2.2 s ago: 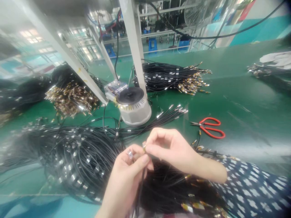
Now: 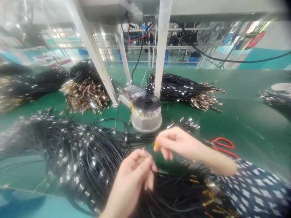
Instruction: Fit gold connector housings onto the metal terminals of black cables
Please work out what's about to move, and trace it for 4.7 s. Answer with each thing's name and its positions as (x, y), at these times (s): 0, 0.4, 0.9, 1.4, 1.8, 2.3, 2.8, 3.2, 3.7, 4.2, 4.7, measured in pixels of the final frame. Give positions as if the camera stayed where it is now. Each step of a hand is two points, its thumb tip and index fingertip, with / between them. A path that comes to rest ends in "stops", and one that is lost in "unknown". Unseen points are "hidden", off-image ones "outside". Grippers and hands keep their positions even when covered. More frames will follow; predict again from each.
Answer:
red-handled pliers: (221, 146) (221, 146) (221, 146) (221, 146) (221, 146) (221, 146) (221, 146) (221, 146) (224, 149) (233, 188) (238, 203)
black cable with metal terminal: (145, 154) (152, 157) (153, 159) (158, 161) (158, 160) (158, 161) (156, 158) (160, 158) (184, 176) (195, 192) (198, 198)
small amber tape piece: (156, 145) (169, 168) (169, 162) (169, 157) (169, 153) (169, 153) (166, 151) (205, 129) hidden hidden hidden
left hand: (154, 156)/(150, 159) (167, 161)/(160, 166) (165, 161)/(158, 160) (164, 168)/(159, 154) (164, 167)/(160, 153) (164, 167)/(163, 154) (161, 164)/(158, 147) (166, 167)/(163, 168) (181, 178)/(183, 185) (186, 192)/(194, 200) (186, 196)/(197, 204)
right hand: (151, 139)/(156, 152) (160, 153)/(172, 175) (163, 161)/(167, 162) (163, 165)/(167, 165) (165, 163)/(170, 155) (162, 162)/(169, 155) (164, 159)/(165, 154) (205, 138)/(205, 133) (231, 154)/(226, 144) (234, 207)/(215, 166) (232, 206)/(228, 188)

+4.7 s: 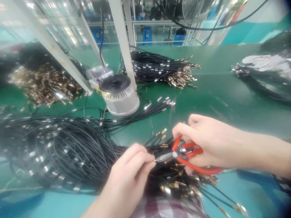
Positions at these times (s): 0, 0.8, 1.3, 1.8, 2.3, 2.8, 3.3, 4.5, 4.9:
red-handled pliers: (187, 156) (188, 130) (187, 115) (197, 113) stops
black cable with metal terminal: (158, 160) (156, 161) (133, 145) (131, 139) (120, 141) (119, 142) (117, 142) (118, 143) (120, 145)
small amber tape piece: hidden hidden hidden (168, 118) (122, 143) (118, 145) (115, 144) (119, 145) (121, 147)
left hand: (149, 161)/(156, 164) (145, 162)/(152, 166) (131, 151)/(135, 150) (132, 143)/(131, 137) (123, 144)/(124, 139) (122, 148)/(124, 141) (121, 147)/(123, 140) (126, 148)/(120, 150) (126, 149)/(125, 156)
right hand: (185, 160)/(182, 148) (183, 137)/(184, 124) (197, 111)/(192, 106) (172, 120)/(170, 118) (120, 145)/(127, 145) (114, 150)/(123, 147) (114, 146)/(121, 149) (121, 145)/(123, 148) (119, 148)/(124, 150)

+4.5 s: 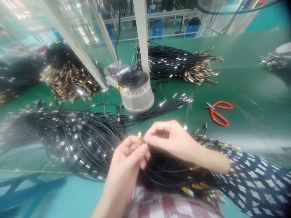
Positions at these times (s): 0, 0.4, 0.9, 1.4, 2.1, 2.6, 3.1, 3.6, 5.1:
black cable with metal terminal: (141, 138) (143, 141) (147, 143) (144, 145) hidden hidden hidden hidden hidden
small amber tape piece: (142, 140) (144, 142) (144, 144) (144, 146) hidden hidden hidden hidden hidden
left hand: (149, 143)/(142, 145) (149, 144)/(147, 152) (152, 145)/(148, 149) (149, 153)/(147, 165) (158, 134)/(159, 136) (145, 139)/(144, 144) (157, 108)/(155, 103) (157, 111)/(155, 105) (161, 113)/(159, 114)
right hand: (144, 140)/(145, 143) (143, 142)/(147, 146) (146, 140)/(151, 142) (142, 150)/(142, 145) (183, 112)/(180, 118) (172, 138)/(162, 135) (176, 151)/(167, 153) (173, 149)/(165, 152) (170, 142)/(168, 144)

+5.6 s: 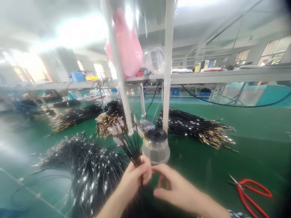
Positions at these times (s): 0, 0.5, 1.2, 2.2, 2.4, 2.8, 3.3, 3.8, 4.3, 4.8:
small bunch of black cables: (134, 154) (144, 149) (151, 144) (145, 167) (144, 167) (133, 170) (124, 179) (126, 179) stops
black cable with metal terminal: hidden hidden (184, 162) (160, 169) (159, 170) (154, 169) (149, 176) (151, 177) stops
left hand: (151, 163)/(146, 175) (153, 162)/(150, 132) (161, 145)/(157, 154) (166, 175)/(166, 178) (166, 176)/(164, 177) (157, 175)/(155, 181) (151, 179)/(148, 189) (153, 184)/(150, 190) stops
right hand: (157, 197)/(151, 177) (136, 182)/(141, 198) (162, 178)/(165, 179) (153, 216)/(159, 217) (154, 214)/(162, 217) (161, 174)/(158, 176) (159, 139)/(157, 136) (160, 153)/(159, 155) (157, 144)/(154, 150) (155, 143)/(155, 150)

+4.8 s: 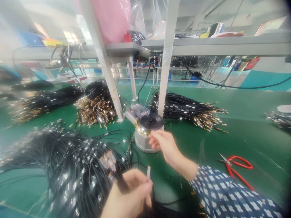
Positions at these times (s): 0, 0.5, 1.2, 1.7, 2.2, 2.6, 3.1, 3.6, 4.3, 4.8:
small bunch of black cables: (117, 176) (117, 176) (118, 179) (137, 175) (135, 176) (140, 180) (140, 181) (140, 174) (138, 175) (138, 176)
black cable with metal terminal: (149, 173) (149, 173) (150, 172) (163, 170) (160, 169) (168, 173) (169, 174) (169, 172) (164, 170) (166, 170)
small amber tape piece: (149, 134) (159, 129) (163, 136) (175, 183) (167, 175) (170, 176) (170, 177) (168, 175) (165, 173) (166, 174)
left hand: (153, 182)/(148, 188) (154, 182)/(150, 188) (155, 180)/(150, 187) (171, 178)/(165, 177) (168, 177)/(161, 174) (173, 183)/(164, 169) (173, 184)/(165, 171) (170, 174)/(167, 173) (171, 179)/(162, 180) (168, 177)/(166, 186)
right hand: (149, 130)/(149, 139) (157, 131)/(156, 133) (156, 149)/(160, 144) (173, 175)/(182, 196) (169, 177)/(170, 180) (172, 180)/(174, 183) (172, 178)/(174, 182) (169, 176)/(171, 183) (169, 173)/(168, 174) (169, 173)/(169, 179)

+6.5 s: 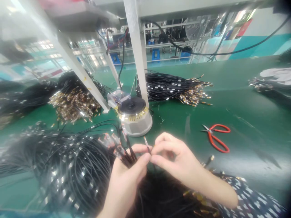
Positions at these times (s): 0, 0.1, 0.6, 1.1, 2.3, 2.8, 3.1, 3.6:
small bunch of black cables: (125, 154) (124, 155) (128, 159) (130, 156) (136, 165) (137, 167) (133, 160) (130, 157)
black cable with metal terminal: (147, 144) (146, 146) (138, 152) (140, 151) (157, 151) (158, 152) (157, 153) (154, 152)
small amber tape piece: hidden hidden (161, 155) hidden (158, 154) (159, 154) (157, 154) (155, 154)
left hand: (149, 151)/(146, 148) (151, 152)/(149, 150) (153, 156)/(150, 157) (155, 155)/(152, 161) (162, 162)/(154, 146) (163, 163)/(156, 147) (156, 153)/(157, 150) (158, 158)/(153, 160)
right hand: (150, 159)/(151, 160) (149, 161)/(150, 163) (167, 142)/(166, 143) (162, 142)/(158, 145) (159, 155)/(163, 157) (159, 155)/(165, 157) (158, 156)/(163, 161) (156, 154)/(157, 159)

